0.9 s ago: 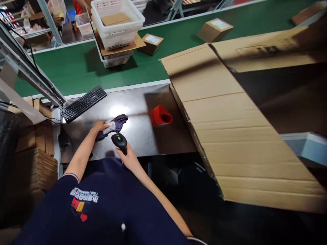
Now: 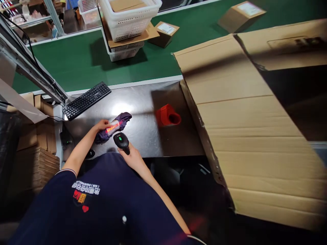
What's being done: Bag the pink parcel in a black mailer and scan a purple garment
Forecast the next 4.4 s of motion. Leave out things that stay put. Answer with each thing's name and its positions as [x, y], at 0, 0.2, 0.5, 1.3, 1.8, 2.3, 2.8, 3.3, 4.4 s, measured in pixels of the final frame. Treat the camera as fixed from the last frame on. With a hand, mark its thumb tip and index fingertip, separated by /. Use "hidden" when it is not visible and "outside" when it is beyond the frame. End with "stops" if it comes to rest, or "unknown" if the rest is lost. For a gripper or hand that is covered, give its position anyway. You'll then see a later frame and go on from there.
black handheld barcode scanner: [122, 143] [122, 142] [128, 138] [138, 136] stops
left hand: [113, 127]/[108, 127] [112, 127]/[108, 127] [111, 126]/[108, 126] [107, 135]/[111, 130] [105, 137]/[110, 134] [106, 132]/[105, 132] stops
right hand: [118, 149]/[120, 146] [119, 148]/[121, 146] [124, 143]/[127, 141] [117, 136]/[112, 130] [118, 138]/[112, 130] [110, 131]/[114, 128] [113, 128]/[113, 129] [115, 129]/[115, 130] [116, 128]/[115, 126]

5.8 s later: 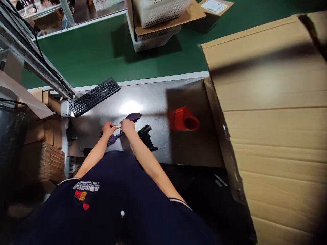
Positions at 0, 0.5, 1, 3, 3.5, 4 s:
purple garment with white barcode tag: [120, 128] [120, 130] [120, 128] [122, 132] [125, 123] [121, 126]
left hand: [116, 127]/[114, 127] [115, 125]/[114, 126] [116, 135]/[119, 134] [118, 139]/[114, 129] [122, 131]/[115, 117] [83, 149]/[84, 143]
right hand: [123, 124]/[123, 124] [127, 128]/[126, 126] [123, 130]/[124, 134] unknown

